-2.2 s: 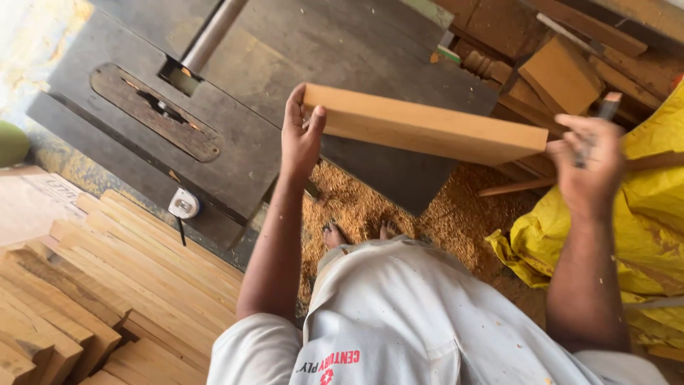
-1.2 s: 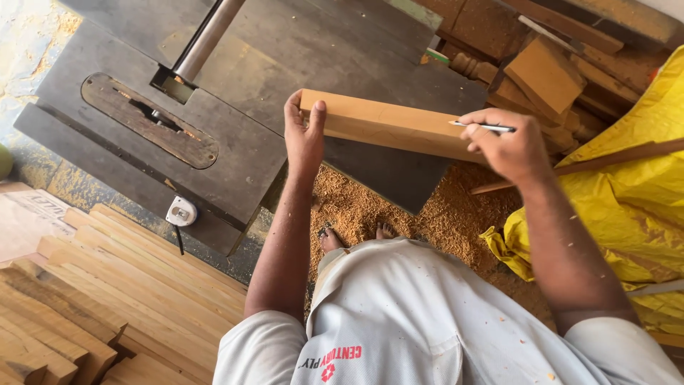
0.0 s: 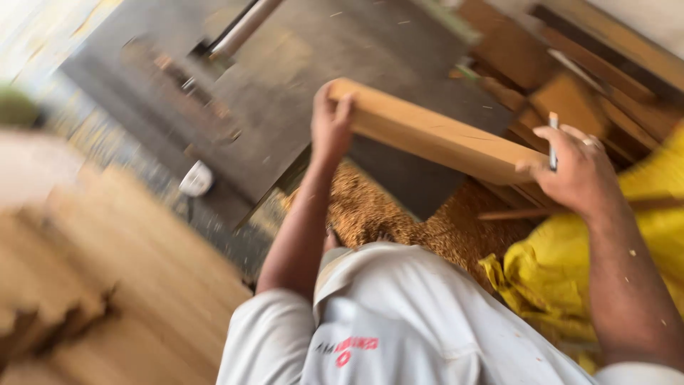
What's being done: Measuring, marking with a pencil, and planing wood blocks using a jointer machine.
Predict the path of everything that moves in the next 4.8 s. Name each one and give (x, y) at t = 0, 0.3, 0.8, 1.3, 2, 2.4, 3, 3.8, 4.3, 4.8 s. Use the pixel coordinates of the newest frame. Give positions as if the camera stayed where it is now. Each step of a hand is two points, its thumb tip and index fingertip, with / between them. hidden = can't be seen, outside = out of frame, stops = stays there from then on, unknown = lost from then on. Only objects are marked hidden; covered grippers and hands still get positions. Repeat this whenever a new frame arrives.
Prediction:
smooth planed wood block: (438, 136) (419, 114) (311, 157) outside outside outside stops
silver pen: (554, 141) hidden hidden hidden outside outside (27, 335) outside outside outside
wood block with dark stain: hidden hidden hidden hidden (72, 287) (72, 287) (72, 287) (63, 265) outside outside
left hand: (347, 92)/(335, 81) (346, 146)/(329, 136) (309, 281)/(318, 262) outside outside outside outside outside outside outside
right hand: (521, 154)/(538, 128) (492, 139)/(492, 125) (382, 151)/(372, 144) outside/(191, 375) outside (184, 383)/(171, 357) (111, 317)/(74, 303) (86, 287)/(99, 274) (210, 369)/(202, 355) outside

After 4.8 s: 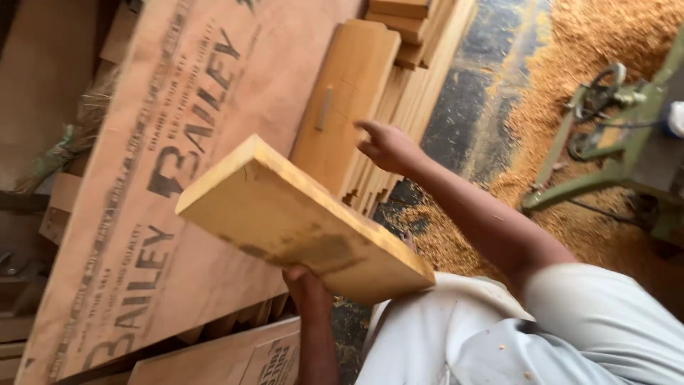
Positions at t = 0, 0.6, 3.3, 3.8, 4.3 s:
wood block with dark stain: (305, 225) (579, 224) outside outside outside
left hand: (298, 249)/(315, 223) (566, 208)/(611, 223) outside outside outside
right hand: (360, 147)/(360, 129) outside outside outside outside

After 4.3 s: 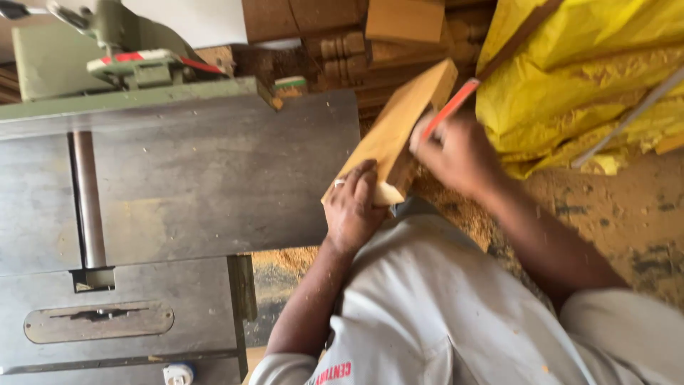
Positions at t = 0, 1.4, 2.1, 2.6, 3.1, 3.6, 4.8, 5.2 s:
thin orange hacksaw blade: (449, 110) (438, 76) (481, 74) (454, 109) (450, 118) hidden (457, 63) (448, 83)
right hand: (416, 141)/(419, 142) (423, 116)/(427, 115) (441, 102)/(442, 102) (419, 128)/(422, 126) (419, 127)/(424, 127) (396, 163)/(402, 159) (435, 102)/(439, 98) (428, 108)/(432, 107)

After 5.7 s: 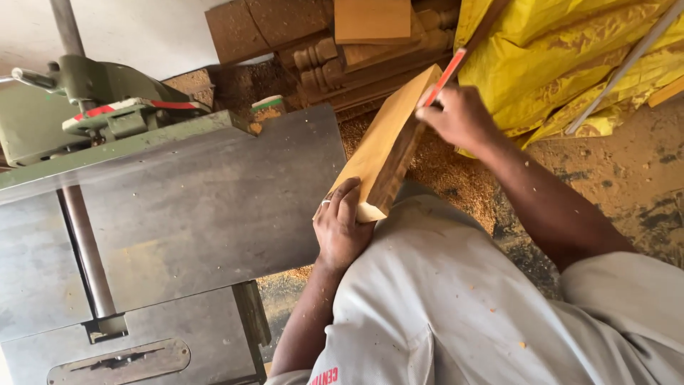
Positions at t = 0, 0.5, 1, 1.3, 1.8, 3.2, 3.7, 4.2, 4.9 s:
wood block with dark stain: (387, 142) (390, 146) (379, 150) (381, 149) (384, 153) (368, 146) (397, 151) (391, 138) (427, 189)
thin orange hacksaw blade: (444, 80) (400, 143) (409, 131) (406, 129) (442, 87) (424, 18) hidden hidden hidden
left hand: (373, 211)/(359, 193) (376, 210)/(365, 191) (377, 210)/(363, 189) (378, 209)/(365, 188) (378, 208)/(361, 189) (363, 203)/(336, 187) (394, 198)/(361, 186) (385, 188)/(350, 179) (326, 235)/(326, 231)
right hand: (417, 121)/(419, 119) (396, 169)/(401, 163) (390, 181)/(387, 176) (391, 178)/(389, 173) (410, 125)/(414, 121) (381, 77)/(379, 80) unknown

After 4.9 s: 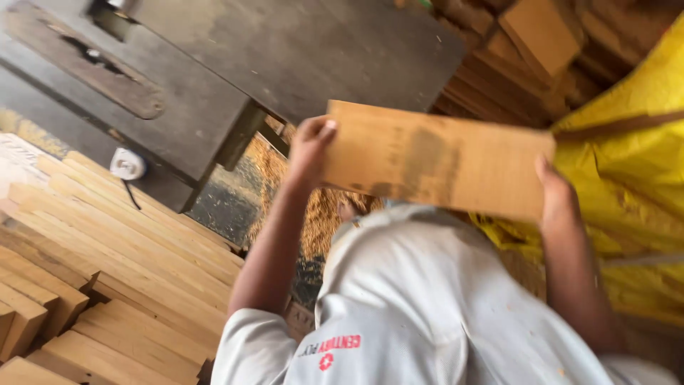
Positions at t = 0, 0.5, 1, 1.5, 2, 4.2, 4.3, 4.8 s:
wood block with dark stain: (438, 163) (408, 101) (369, 71) outside outside outside outside (177, 102)
left hand: (333, 122)/(332, 120) (433, 140)/(424, 113) (384, 59)/(346, 34) outside outside unknown
right hand: (544, 159)/(527, 154) (493, 157)/(484, 150) (405, 136)/(405, 94) (313, 54)/(308, 13) (277, 26)/outside outside (103, 6)/outside (239, 143)/(213, 129)

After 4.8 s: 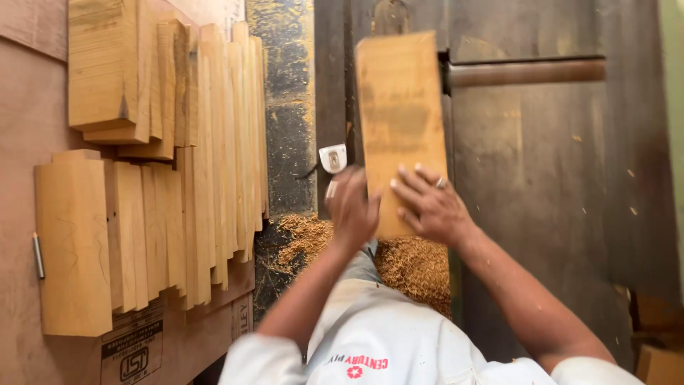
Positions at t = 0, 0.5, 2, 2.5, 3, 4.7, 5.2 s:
wood block with dark stain: (402, 134) (438, 246) (560, 362) (580, 242) (580, 172) (572, 69) (581, 33)
left hand: (377, 190)/(365, 171) (426, 347)/(422, 313) outside/(591, 362) (602, 255)/(596, 203) (610, 175)/(601, 127) (601, 50)/(583, 13) unknown
right hand: (400, 208)/(398, 177) (464, 346)/(463, 279) outside (563, 315)/(574, 287) (565, 229)/(579, 212) (557, 103)/(574, 90) (559, 62)/(577, 50)

